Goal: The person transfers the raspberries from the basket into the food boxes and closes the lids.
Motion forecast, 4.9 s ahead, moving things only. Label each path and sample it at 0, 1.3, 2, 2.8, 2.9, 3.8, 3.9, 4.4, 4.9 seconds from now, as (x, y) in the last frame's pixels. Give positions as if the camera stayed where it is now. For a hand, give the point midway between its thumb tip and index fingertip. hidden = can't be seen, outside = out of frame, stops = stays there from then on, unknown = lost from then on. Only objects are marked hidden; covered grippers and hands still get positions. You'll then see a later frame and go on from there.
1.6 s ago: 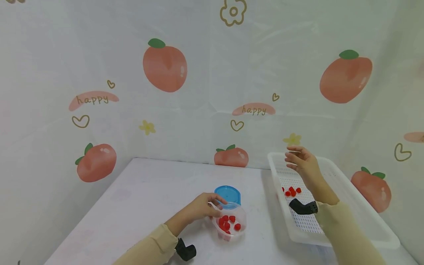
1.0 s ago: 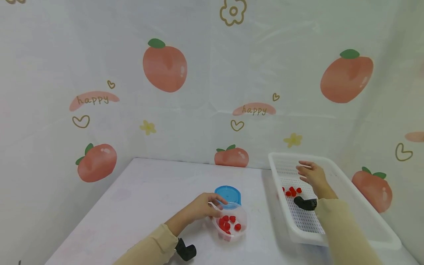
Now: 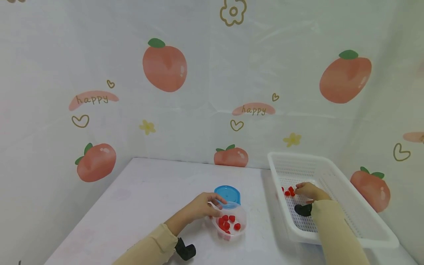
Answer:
red raspberry: (297, 190) hidden (292, 163) (268, 158) (264, 160) (244, 193) (242, 196) (238, 207) (238, 210)

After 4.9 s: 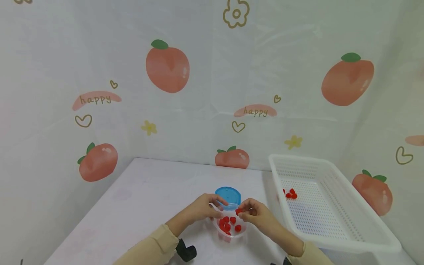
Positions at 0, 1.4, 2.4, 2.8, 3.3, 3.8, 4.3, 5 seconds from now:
red raspberry: (239, 211) (232, 224) stops
right hand: (237, 213) (237, 214) (242, 198) (262, 171) (291, 151) (299, 160) (297, 180) (293, 196)

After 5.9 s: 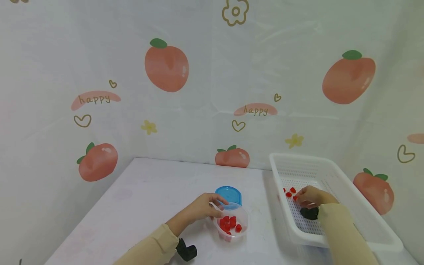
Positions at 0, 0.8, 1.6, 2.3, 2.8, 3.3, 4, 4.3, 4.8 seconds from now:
red raspberry: (295, 198) (297, 169) (290, 152) (259, 167) (241, 191) (237, 207) (233, 213) (233, 213) (234, 221)
right hand: (296, 202) (297, 171) (289, 153) (257, 169) (239, 194) (234, 210) (231, 216) stops

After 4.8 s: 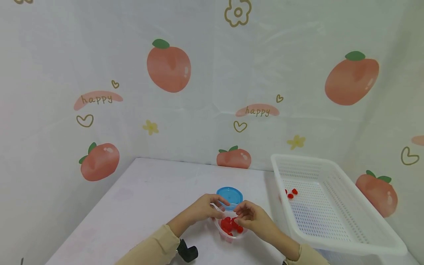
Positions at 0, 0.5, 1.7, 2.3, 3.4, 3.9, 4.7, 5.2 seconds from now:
red raspberry: (295, 191) (295, 191) (295, 191) (295, 191) (294, 192) (296, 196) (299, 172) (297, 158)
right hand: (233, 218) (234, 216) (289, 154) (302, 166) (293, 195) (296, 202) (297, 173) (298, 159)

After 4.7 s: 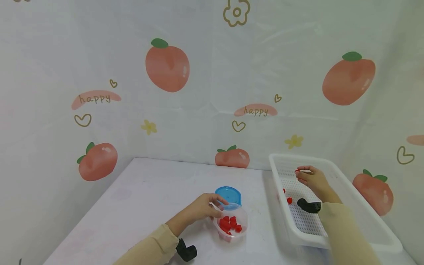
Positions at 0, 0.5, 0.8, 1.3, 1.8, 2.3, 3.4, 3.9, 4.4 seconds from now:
red raspberry: (297, 172) (295, 158) (286, 151) (266, 160) (243, 187) (237, 204) (230, 222) hidden hidden
right hand: (295, 173) (296, 159) (288, 151) (265, 161) (243, 189) (234, 207) (230, 217) stops

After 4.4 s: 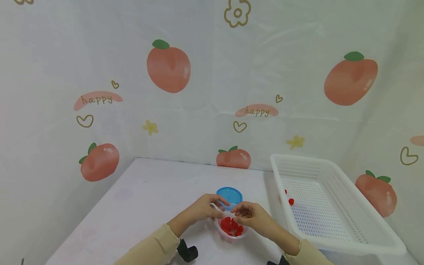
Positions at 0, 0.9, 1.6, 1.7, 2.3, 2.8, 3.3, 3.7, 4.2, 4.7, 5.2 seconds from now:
red raspberry: (291, 202) (291, 202) (291, 202) (291, 202) (291, 202) (291, 202) (291, 201) (292, 205) (290, 183) (287, 160) (275, 159)
right hand: (231, 218) (238, 205) (288, 153) (294, 149) (298, 172) (293, 196) (292, 205) (294, 210) (289, 187) (284, 161) (271, 160)

